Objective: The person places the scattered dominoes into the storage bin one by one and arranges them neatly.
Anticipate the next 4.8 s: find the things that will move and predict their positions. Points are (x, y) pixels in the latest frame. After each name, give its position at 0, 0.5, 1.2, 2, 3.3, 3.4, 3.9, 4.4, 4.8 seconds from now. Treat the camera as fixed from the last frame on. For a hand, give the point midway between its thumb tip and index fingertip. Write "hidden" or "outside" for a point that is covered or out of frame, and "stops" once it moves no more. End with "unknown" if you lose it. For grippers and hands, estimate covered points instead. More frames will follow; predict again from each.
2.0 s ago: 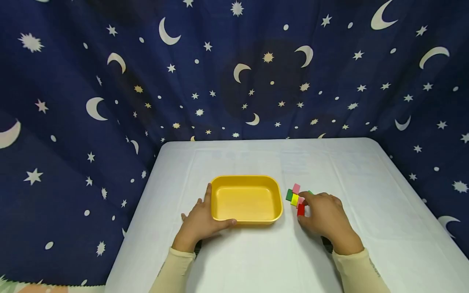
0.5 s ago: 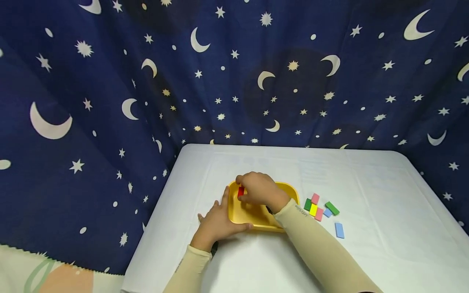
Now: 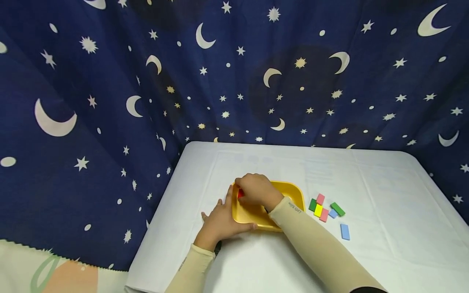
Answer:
right hand: (247, 194) (247, 196) (248, 198) (270, 195) (343, 215) (345, 217) (350, 223) (354, 225) (354, 227)

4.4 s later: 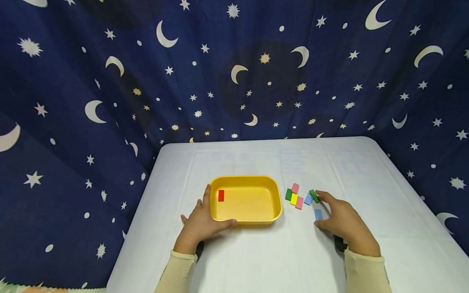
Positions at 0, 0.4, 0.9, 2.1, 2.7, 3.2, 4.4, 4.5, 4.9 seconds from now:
light blue domino: (319, 215) (319, 215) (319, 215) (318, 214) (306, 203) (285, 191) (266, 183) (262, 183) (251, 180)
right hand: (324, 209) (324, 211) (324, 210) (326, 211) (311, 199) (291, 188) (270, 182) (267, 182) (256, 178)

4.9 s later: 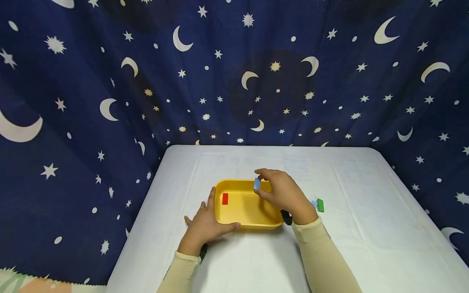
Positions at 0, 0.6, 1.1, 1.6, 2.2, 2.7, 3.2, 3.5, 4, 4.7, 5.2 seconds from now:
light blue domino: (257, 184) (239, 183) (230, 190) (226, 194) (231, 198) stops
right hand: (262, 182) (245, 184) (235, 190) (230, 194) (236, 196) (235, 198) (237, 198) (236, 198) (234, 199) (233, 196) (248, 189)

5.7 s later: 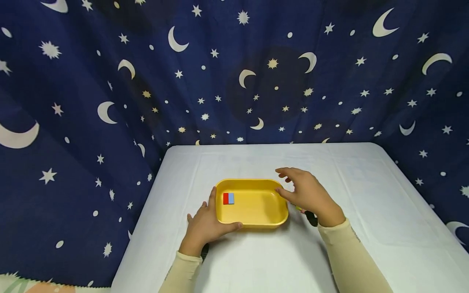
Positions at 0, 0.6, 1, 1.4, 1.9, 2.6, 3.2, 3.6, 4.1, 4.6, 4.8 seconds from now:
green domino: (322, 202) (322, 202) (322, 202) (322, 202) (323, 201) (323, 201) (323, 201) (323, 200) (318, 197) (310, 193) (306, 196)
right hand: (283, 181) (320, 185) (325, 193) (328, 200) (329, 200) (329, 200) (329, 201) (328, 200) (322, 197) (315, 193) (311, 194)

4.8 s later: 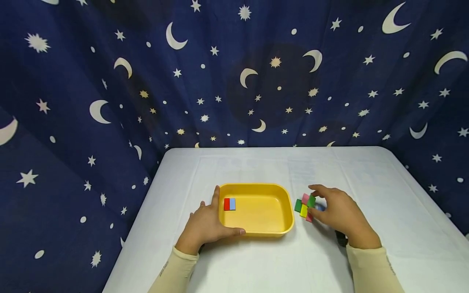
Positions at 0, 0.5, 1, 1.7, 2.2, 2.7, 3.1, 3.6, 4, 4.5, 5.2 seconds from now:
green domino: (311, 202) (298, 202) (292, 203) (287, 205) (280, 205) (277, 205) (273, 205) (264, 203) (253, 201) (258, 201) (243, 200)
right hand: (317, 200) (304, 200) (298, 202) (292, 203) (287, 205) (283, 205) (279, 205) (270, 204) (259, 201) (263, 202) (247, 201)

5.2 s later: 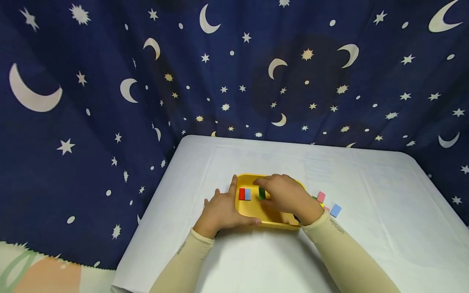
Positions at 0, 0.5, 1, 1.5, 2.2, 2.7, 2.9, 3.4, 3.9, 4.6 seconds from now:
green domino: (262, 193) (255, 193) (252, 192) (253, 193) (252, 193) (251, 193) (252, 193) (251, 193) (251, 193) (254, 196)
right hand: (266, 194) (260, 194) (257, 193) (257, 194) (257, 195) (256, 195) (256, 195) (256, 195) (256, 195) (263, 192)

